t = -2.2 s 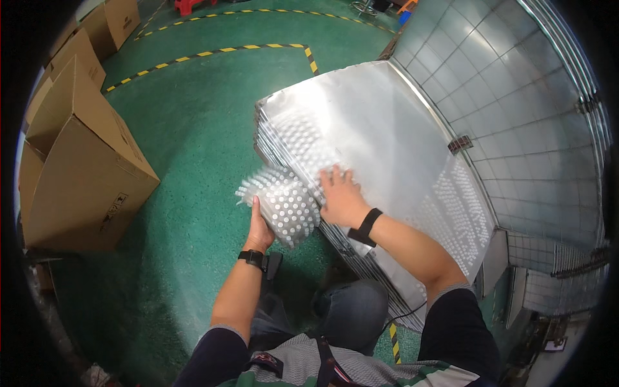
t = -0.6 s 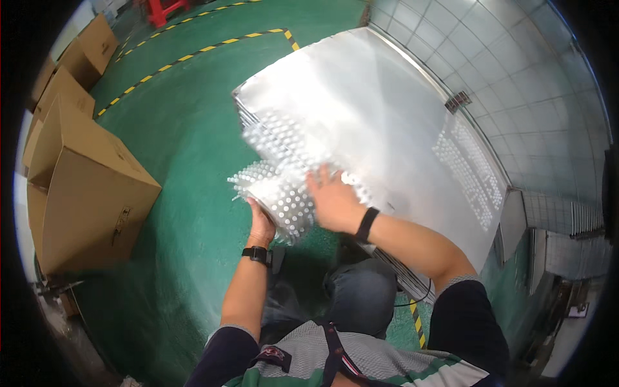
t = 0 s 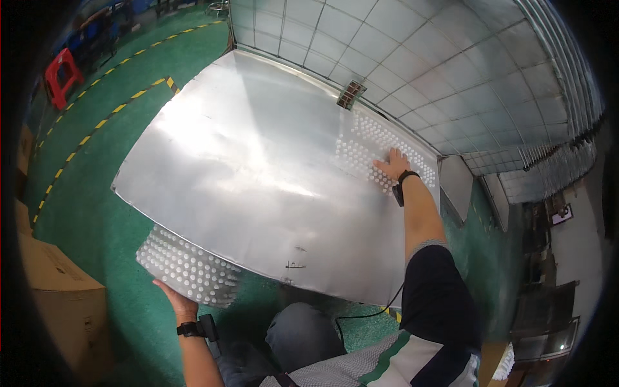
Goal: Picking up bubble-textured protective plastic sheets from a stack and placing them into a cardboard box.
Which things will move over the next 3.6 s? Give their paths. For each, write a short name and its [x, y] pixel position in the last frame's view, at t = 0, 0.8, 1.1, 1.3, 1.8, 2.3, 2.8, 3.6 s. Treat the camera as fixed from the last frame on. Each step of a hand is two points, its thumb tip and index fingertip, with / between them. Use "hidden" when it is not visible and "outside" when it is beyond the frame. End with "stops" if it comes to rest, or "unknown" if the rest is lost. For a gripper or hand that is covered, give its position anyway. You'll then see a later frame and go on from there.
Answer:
bundle of dotted clear plastic sheets: [190, 267] [204, 259] [203, 261] [204, 259] [189, 263] stops
pair of dotted clear plastic sheets: [382, 155] [237, 196] [199, 241] [176, 246] hidden hidden hidden hidden
hinged metal rack tray: [276, 179] [276, 179] [276, 179] [276, 179] [276, 179] [265, 171] hidden hidden
pair of dotted clear plastic sheets: hidden hidden hidden hidden hidden hidden [179, 185] [195, 196]
left hand: [151, 282]/[168, 261] [176, 263]/[195, 249] [178, 263]/[198, 248] [174, 264]/[194, 249] [167, 274]/[184, 254] [172, 261]/[185, 250] [162, 265]/[180, 251] [162, 269]/[181, 253]
right hand: [373, 163]/[390, 148] [269, 187]/[268, 151] [235, 230]/[236, 187] [225, 249]/[223, 201] [235, 281]/[218, 244] [358, 286]/[345, 264] [333, 128]/[340, 89] [209, 243]/[203, 204]

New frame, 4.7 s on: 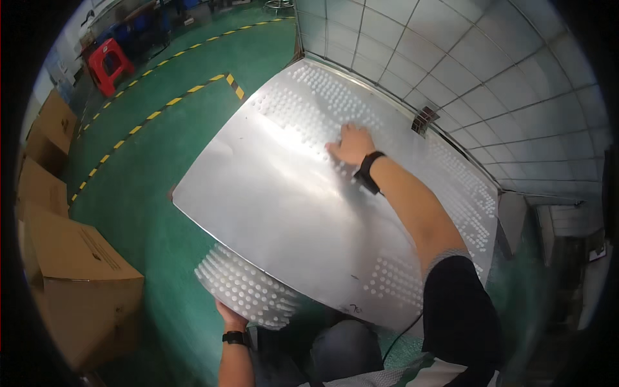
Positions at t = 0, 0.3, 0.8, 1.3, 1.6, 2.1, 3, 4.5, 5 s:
bundle of dotted clear plastic sheets: [246, 287] [245, 283] [252, 269] [248, 279] [258, 275] [268, 275] [262, 276] [266, 291] [270, 279]
pair of dotted clear plastic sheets: [319, 116] [301, 189] [262, 239] [258, 296] hidden hidden hidden hidden hidden
pair of dotted clear plastic sheets: [397, 281] [397, 281] [410, 277] [422, 274] [429, 272] [351, 219] [291, 215] hidden hidden
pair of dotted clear plastic sheets: [464, 193] [464, 193] [464, 193] [464, 193] [464, 193] [464, 193] [464, 193] [452, 186] [356, 197]
left hand: [212, 286]/[231, 271] [214, 287]/[231, 269] [221, 276]/[242, 260] [212, 279]/[231, 262] [219, 275]/[237, 261] [229, 276]/[248, 262] [217, 280]/[236, 262] [246, 273]/[268, 265] [226, 278]/[246, 265]
right hand: [330, 147]/[346, 128] [310, 222]/[326, 190] [279, 287]/[274, 242] [293, 319]/[275, 283] [417, 280]/[425, 230] [361, 250]/[369, 212] [415, 356]/[426, 347] [429, 188]/[444, 168] [364, 210]/[382, 195]

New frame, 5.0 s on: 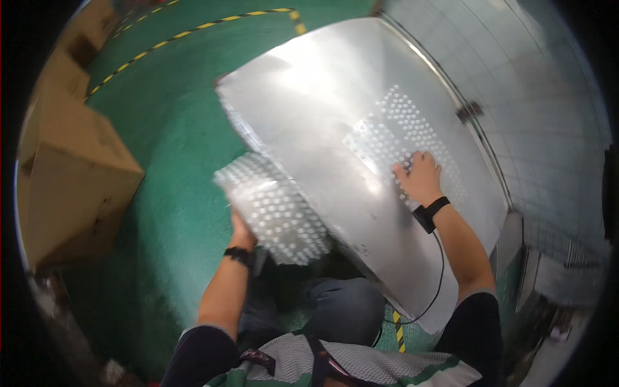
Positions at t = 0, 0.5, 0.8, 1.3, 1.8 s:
bundle of dotted clear plastic sheets: [274, 210] [274, 198] [272, 200] [270, 187] [271, 192]
hinged metal rack tray: [368, 155] [368, 155] [368, 155] [368, 155] [381, 149]
pair of dotted clear plastic sheets: [401, 145] [323, 147] [278, 182] [231, 200] hidden
left hand: [229, 196]/[254, 188] [230, 194]/[258, 183] [233, 191]/[261, 182] [230, 187]/[256, 178] [229, 183]/[257, 173]
right hand: [393, 168]/[412, 161] [351, 161]/[362, 123] [301, 192]/[323, 150] [284, 243]/[273, 207] [393, 281]/[396, 254]

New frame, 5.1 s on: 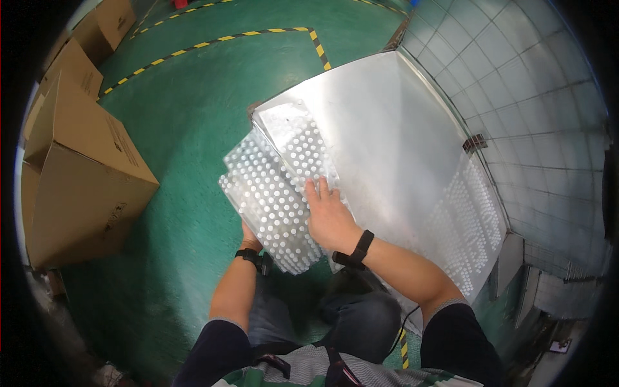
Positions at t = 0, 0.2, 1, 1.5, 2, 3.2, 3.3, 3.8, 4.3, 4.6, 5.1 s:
bundle of dotted clear plastic sheets: [271, 208] [258, 216] [262, 214] [266, 215] [266, 214] [271, 211] [268, 212] [260, 218] [263, 221] [267, 224] [226, 232]
pair of dotted clear plastic sheets: [305, 164] [287, 182] hidden hidden hidden hidden hidden hidden hidden hidden hidden
pair of dotted clear plastic sheets: hidden hidden [428, 263] [337, 155] [301, 190] [266, 203] [263, 206] hidden hidden hidden hidden
left hand: [243, 204]/[264, 196] [241, 206]/[261, 197] [244, 209]/[266, 208] [241, 202]/[262, 196] [242, 204]/[262, 196] [243, 207]/[262, 200] [241, 208]/[260, 201] [238, 203]/[260, 195] [235, 207]/[257, 198] [242, 204]/[266, 196] [236, 233]/[253, 236]
right hand: [316, 216]/[315, 182] [300, 237]/[296, 203] [413, 277]/[431, 244] [321, 190]/[343, 150] [285, 245]/[288, 201] [274, 251]/[271, 223] [272, 257]/[272, 227] [300, 219]/[309, 194] [288, 226]/[281, 219] [299, 239]/[298, 215] [460, 212]/[479, 192]

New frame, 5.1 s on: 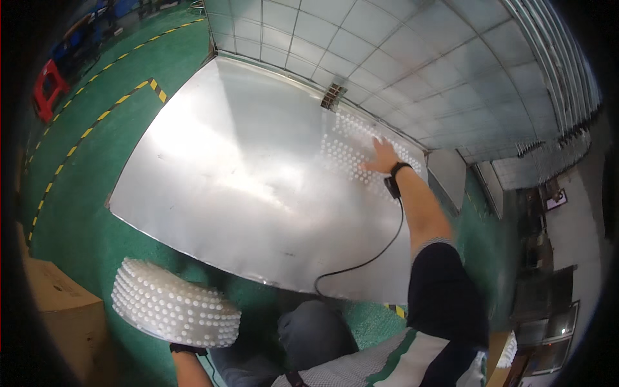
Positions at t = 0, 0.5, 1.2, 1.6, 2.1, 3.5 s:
bundle of dotted clear plastic sheets: [174, 305] [183, 299] [188, 288] [196, 277] [194, 284] [211, 239]
pair of dotted clear plastic sheets: [366, 155] [266, 175] [183, 228] [189, 181] [211, 269] hidden
left hand: [183, 301]/[196, 296] [175, 293]/[189, 282] [159, 290]/[169, 273] [163, 294]/[174, 276] [162, 295]/[173, 276] [168, 222]/[163, 217]
right hand: [360, 170]/[370, 141] [270, 200]/[288, 169] [210, 282]/[191, 255] [176, 239]/[178, 204] [243, 287]/[222, 263] [258, 210]/[263, 194]

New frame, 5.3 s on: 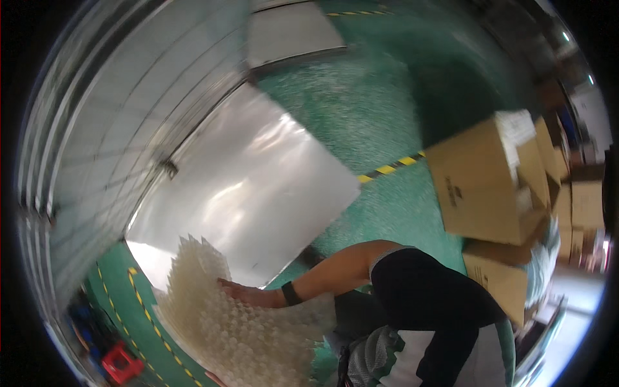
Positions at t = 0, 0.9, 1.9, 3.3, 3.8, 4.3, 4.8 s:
bundle of dotted clear plastic sheets: [237, 324] [532, 168] [501, 137] [481, 152] [490, 126] [484, 127] [476, 122]
left hand: [258, 223]/[271, 213] [528, 107]/[516, 114] [480, 130]/[491, 140] [437, 147]/[438, 163] [469, 114]/[458, 116] [472, 147]/[469, 120] [457, 89]/[441, 76]
right hand: [241, 298]/[228, 284] [537, 170]/[525, 150] [521, 126]/[523, 131] [501, 141]/[483, 151] [500, 127]/[495, 142] [489, 138]/[485, 153] [491, 108]/[493, 130]

